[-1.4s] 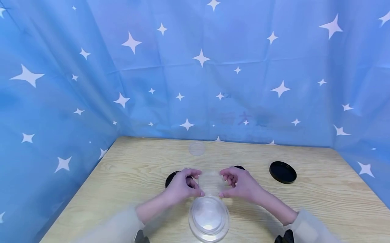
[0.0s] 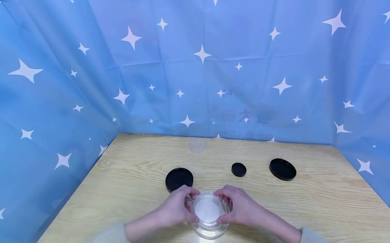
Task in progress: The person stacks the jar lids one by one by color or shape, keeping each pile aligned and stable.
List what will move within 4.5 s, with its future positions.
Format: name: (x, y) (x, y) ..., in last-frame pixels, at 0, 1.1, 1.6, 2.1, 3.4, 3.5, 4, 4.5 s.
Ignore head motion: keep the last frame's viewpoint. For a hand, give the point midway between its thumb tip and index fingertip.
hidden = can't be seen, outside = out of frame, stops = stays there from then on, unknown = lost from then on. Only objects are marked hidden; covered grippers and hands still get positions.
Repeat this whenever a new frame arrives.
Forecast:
left hand: (204, 208) (197, 174) (192, 148) (193, 143) (195, 145) stops
right hand: (220, 210) (222, 175) (216, 150) (212, 143) (208, 145) stops

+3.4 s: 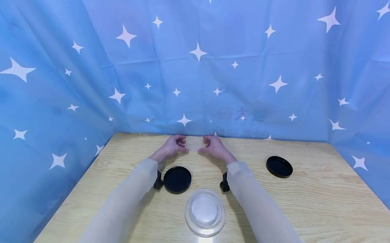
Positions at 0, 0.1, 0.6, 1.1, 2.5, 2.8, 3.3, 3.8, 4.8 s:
small frosted translucent lid: (194, 144) (194, 144) (194, 145) (194, 144) (196, 149) (198, 154) (201, 171) (204, 186) (204, 203)
left hand: (192, 144) (192, 144) (194, 145) (194, 145) (195, 150) (196, 156) (198, 173) (199, 189) (200, 205)
right hand: (205, 143) (205, 144) (205, 144) (204, 145) (207, 149) (210, 155) (214, 172) (217, 189) (216, 204)

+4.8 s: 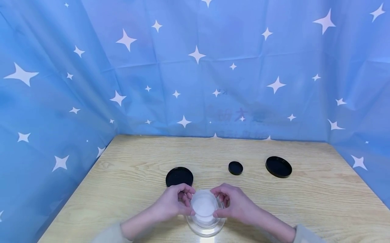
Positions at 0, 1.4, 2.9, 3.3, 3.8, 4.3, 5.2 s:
large black jar lid: (179, 178) (179, 178) (179, 178) (179, 178) (179, 178) (180, 179) (194, 176)
left hand: (199, 205) (200, 206) (175, 175) (173, 176) (174, 178) (176, 180) (188, 177)
right hand: (216, 204) (217, 206) (200, 173) (197, 174) (195, 176) (195, 177) (206, 175)

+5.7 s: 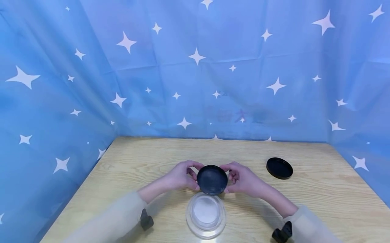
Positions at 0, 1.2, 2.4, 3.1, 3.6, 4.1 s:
large black jar lid: (212, 180) (248, 204) (251, 212) (252, 215) stops
left hand: (206, 178) (240, 196) (243, 203) (244, 206) (244, 202) (258, 186)
right hand: (226, 180) (264, 206) (268, 214) (268, 217) (271, 214) (283, 200)

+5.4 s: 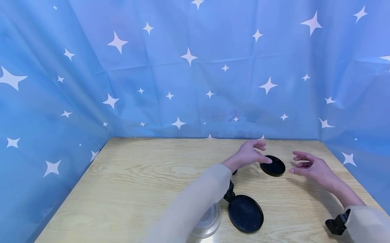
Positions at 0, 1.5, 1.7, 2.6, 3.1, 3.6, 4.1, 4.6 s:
left hand: (275, 153) (270, 162) (270, 163) (270, 164) (273, 162) (275, 159) (273, 158) (265, 165)
right hand: (298, 160) (288, 166) (287, 166) (285, 167) (287, 165) (288, 163) (287, 162) (282, 168)

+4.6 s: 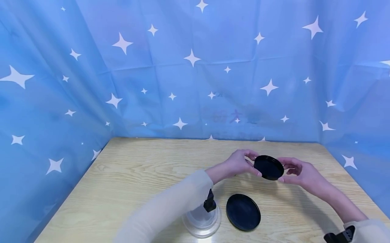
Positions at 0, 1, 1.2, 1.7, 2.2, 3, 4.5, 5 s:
medium black jar lid: (269, 167) (253, 191) (251, 195) (246, 204) (244, 207) (244, 210) stops
left hand: (266, 166) (249, 190) (246, 194) (242, 201) (240, 204) (240, 202) (228, 163) (229, 161)
right hand: (283, 169) (267, 191) (265, 196) (259, 204) (258, 208) (257, 209) (247, 166) (242, 166)

